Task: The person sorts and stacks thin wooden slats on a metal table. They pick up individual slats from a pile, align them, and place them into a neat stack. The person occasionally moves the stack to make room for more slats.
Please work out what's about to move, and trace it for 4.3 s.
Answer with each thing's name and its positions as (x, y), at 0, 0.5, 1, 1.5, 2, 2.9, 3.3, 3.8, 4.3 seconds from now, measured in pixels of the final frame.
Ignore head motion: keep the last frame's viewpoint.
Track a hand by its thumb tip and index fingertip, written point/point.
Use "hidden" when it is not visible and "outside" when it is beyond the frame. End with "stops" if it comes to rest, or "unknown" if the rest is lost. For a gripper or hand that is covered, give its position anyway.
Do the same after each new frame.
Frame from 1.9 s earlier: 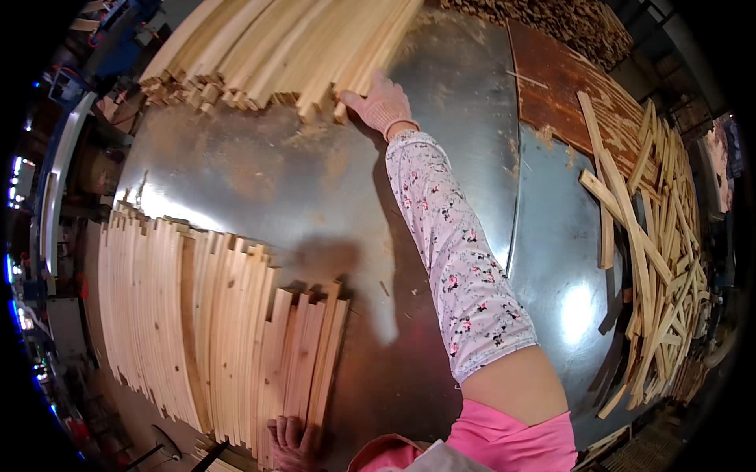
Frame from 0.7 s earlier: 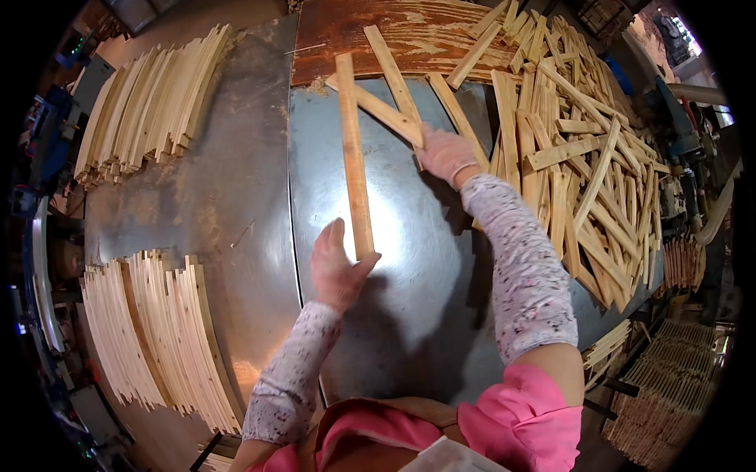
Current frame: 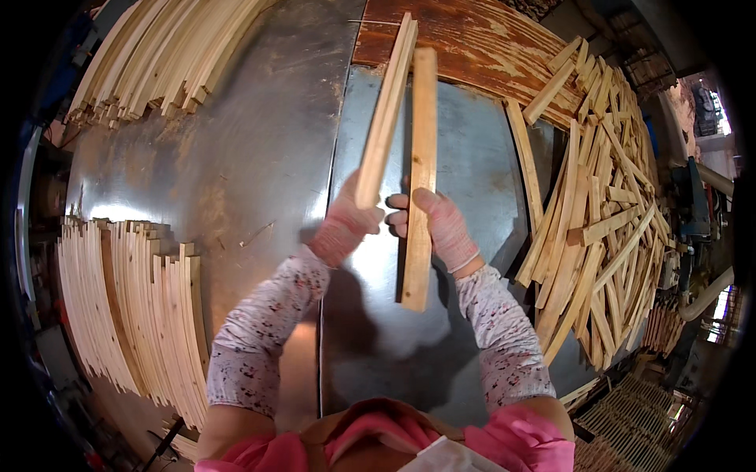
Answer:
wooden slat: (383, 112) (234, 35) hidden hidden hidden hidden hidden hidden hidden
wooden slat: (396, 100) (243, 35) hidden hidden hidden hidden hidden hidden hidden
knotty wooden slat: (419, 177) (437, 196) (376, 229) (196, 351) hidden hidden hidden hidden hidden
bunch of wooden slats: hidden hidden hidden (568, 282) (559, 312) (451, 370) (416, 382) (361, 368) (310, 408)
left hand: (389, 205)/(374, 171) (213, 90)/(202, 73) (341, 344)/(332, 319) (182, 399)/(161, 384) (494, 324)/(490, 295) (415, 395)/(422, 380) (382, 400)/(394, 389) (338, 410)/(323, 391) (321, 421)/(332, 408)
right hand: (422, 188)/(406, 193) (437, 199)/(422, 202) (368, 288)/(354, 281) (514, 351)/(544, 338) (527, 345)/(529, 331) (458, 402)/(473, 368) (417, 393)/(423, 361) (395, 369)/(412, 340) (321, 402)/(320, 370)

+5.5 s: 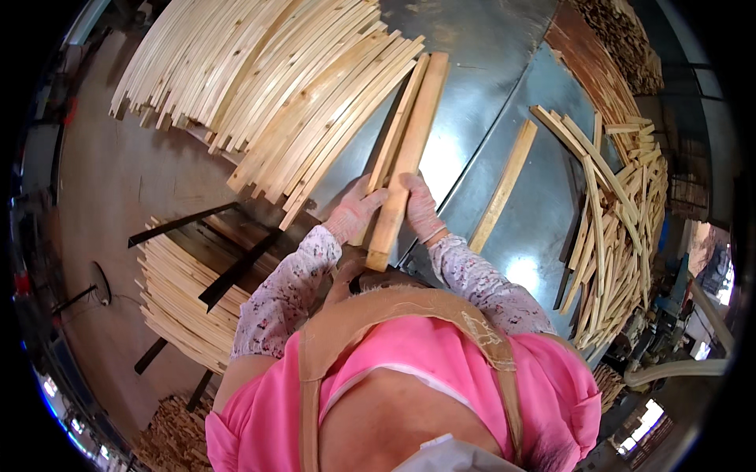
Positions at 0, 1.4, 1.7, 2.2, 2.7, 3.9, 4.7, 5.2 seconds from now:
bunch of wooden slats: (404, 153) (311, 85) (339, 88) hidden hidden hidden hidden hidden
curved wooden slat: hidden hidden (606, 236) (602, 230) (553, 231) (328, 123) hidden hidden
wooden slat: hidden hidden (583, 274) (583, 274) (575, 241) (345, 129) hidden hidden
bunch of curved wooden slats: hidden (590, 159) (590, 159) (590, 159) (590, 159) (590, 159) (548, 148) (504, 183)
left hand: (386, 192)/(381, 178) (251, 131)/(258, 112) (277, 145)/(265, 116) (510, 228)/(511, 212) (541, 239)/(530, 235) (274, 158)/(261, 129) (551, 186)/(546, 186) (505, 221)/(489, 191)
right hand: (405, 174)/(398, 168) (426, 191)/(435, 173) (508, 248)/(513, 240) (585, 271)/(588, 263) (553, 289)/(566, 279) (527, 194)/(532, 175) (556, 153)/(546, 146) (502, 186)/(500, 179)

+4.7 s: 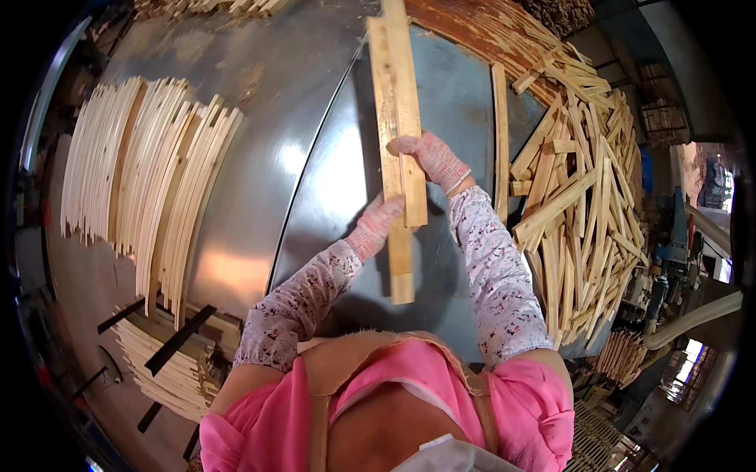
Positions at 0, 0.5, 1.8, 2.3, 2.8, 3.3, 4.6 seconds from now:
bunch of curved wooden slats: (398, 142) (349, 208) (198, 212) hidden hidden hidden hidden
wooden slat: hidden (381, 174) (339, 180) outside stops
bunch of wooden slats: hidden hidden hidden hidden (544, 150) (544, 150) (393, 217)
left hand: (400, 192)/(410, 190) (352, 254)/(337, 221) (273, 258)/(260, 237) (301, 19)/(290, 23) (405, 166)/(403, 152) (513, 109)/(518, 75) (339, 285)/(329, 266)
right hand: (392, 148)/(393, 141) (348, 212)/(359, 200) (321, 200)/(315, 208) (481, 218)/(511, 214) (472, 252)/(501, 238) (491, 214)/(511, 199) (617, 211)/(630, 209)

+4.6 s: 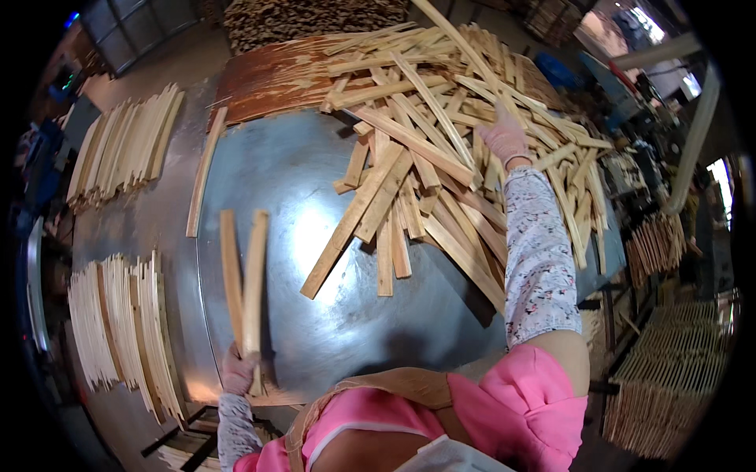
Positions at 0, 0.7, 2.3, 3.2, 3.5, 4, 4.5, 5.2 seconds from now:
curved wooden slat: (204, 169) (195, 139) (213, 340) hidden hidden hidden hidden hidden
bunch of wooden slats: (244, 286) (211, 152) (207, 351) (165, 348) hidden hidden hidden hidden
wooden slat: (350, 222) (350, 222) (350, 222) (350, 222) (335, 223) (279, 283) (274, 285) (261, 300)
bunch of wooden slats: hidden hidden hidden hidden (385, 174) (337, 148) (321, 169) (252, 312)
left hand: (257, 355)/(249, 344) (210, 202)/(193, 198) (222, 368)/(235, 361) (287, 312)/(266, 291) (339, 290)/(321, 267) (302, 358)/(294, 342) (296, 332)/(296, 322) (278, 374)/(268, 353)
right hand: (480, 126)/(498, 111) (434, 161)/(443, 149) (220, 329)/(221, 325) (388, 210)/(404, 187) (412, 266)/(418, 238) (444, 192)/(437, 167) (372, 215)/(368, 176) (280, 358)/(279, 327)

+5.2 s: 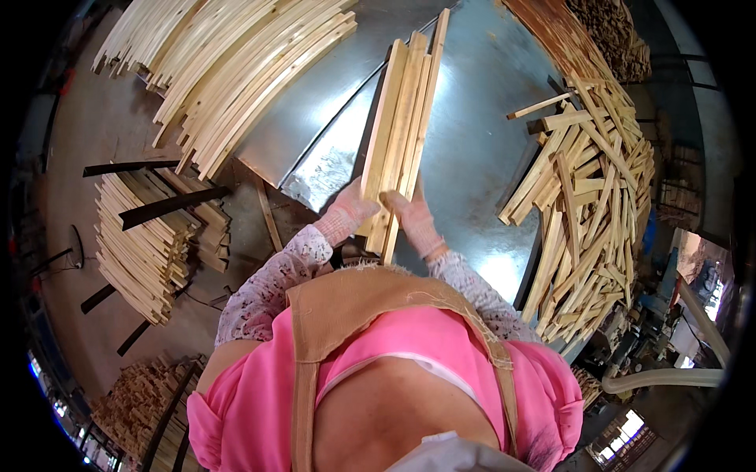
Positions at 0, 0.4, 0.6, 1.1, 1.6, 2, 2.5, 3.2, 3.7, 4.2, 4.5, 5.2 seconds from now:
wooden slat: (383, 127) (308, 98) (330, 63) outside stops
bunch of wooden slats: (411, 136) (335, 96) (326, 66) hidden hidden hidden hidden hidden hidden hidden hidden hidden
bundle of wooden slats: hidden hidden hidden (567, 107) (571, 104) (521, 94) (510, 90) (474, 116) (464, 123) (478, 121) (476, 112) (468, 95)
left hand: (377, 205)/(377, 178) (286, 183)/(284, 154) (281, 139)/(279, 113) (487, 22)/(481, 3) (515, 114)/(514, 110) (474, 143)/(472, 136) (460, 142)/(455, 121) (427, 177)/(419, 134) (425, 172)/(412, 134) (431, 174)/(413, 132) (414, 183)/(411, 138) (388, 154)/(396, 113)
right hand: (389, 194)/(409, 167) (310, 174)/(306, 153) (262, 168)/(263, 153) (502, 167)/(514, 161) (544, 118)/(561, 128) (548, 113)/(547, 117) (471, 150)/(480, 148) (460, 139)/(464, 138) (516, 191)/(537, 188) (439, 172)/(441, 165) (556, 149)/(567, 145) (531, 170)/(535, 166)

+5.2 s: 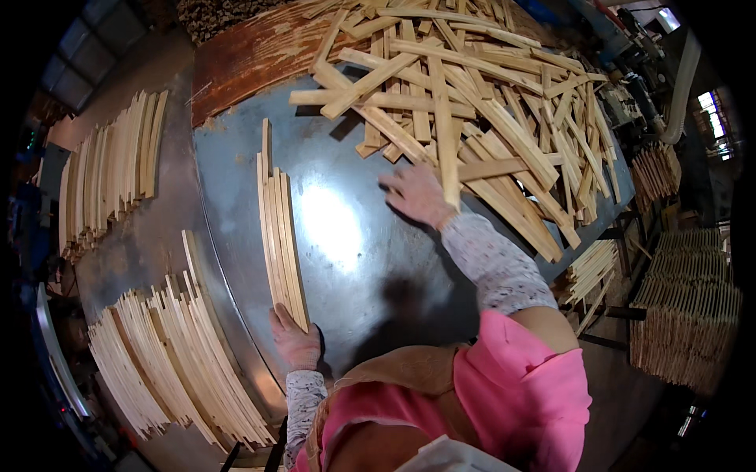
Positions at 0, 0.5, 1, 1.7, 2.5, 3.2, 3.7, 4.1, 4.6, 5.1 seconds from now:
bundle of wooden slats: (280, 236) (280, 240) (278, 246) (291, 267) (287, 266) (301, 297) (246, 277) (258, 278) (253, 266) (242, 241)
wooden slat: (369, 84) (377, 86) (340, 292) stops
wooden slat: hidden hidden hidden hidden (329, 98) (329, 258) (312, 237) stops
wooden slat: hidden hidden hidden hidden (341, 105) (356, 278) (372, 225) (271, 267) (263, 256) (256, 241)
left hand: (309, 326)/(276, 305) (307, 330)/(274, 307) (306, 328)/(273, 306) (280, 329)/(301, 306) (280, 323)/(323, 296) (294, 336)/(317, 315) (297, 344)/(258, 330) (310, 350)/(264, 337) (295, 329)/(250, 311) (275, 321)/(243, 299)
right hand: (388, 191)/(388, 179) (335, 119)/(335, 128) (412, 212)/(412, 186) (458, 217)/(449, 196) (390, 126)/(391, 99) (321, 243)/(315, 256) (356, 205)/(354, 210) (281, 313)/(291, 290) (280, 306)/(289, 279) (262, 294)/(267, 263)

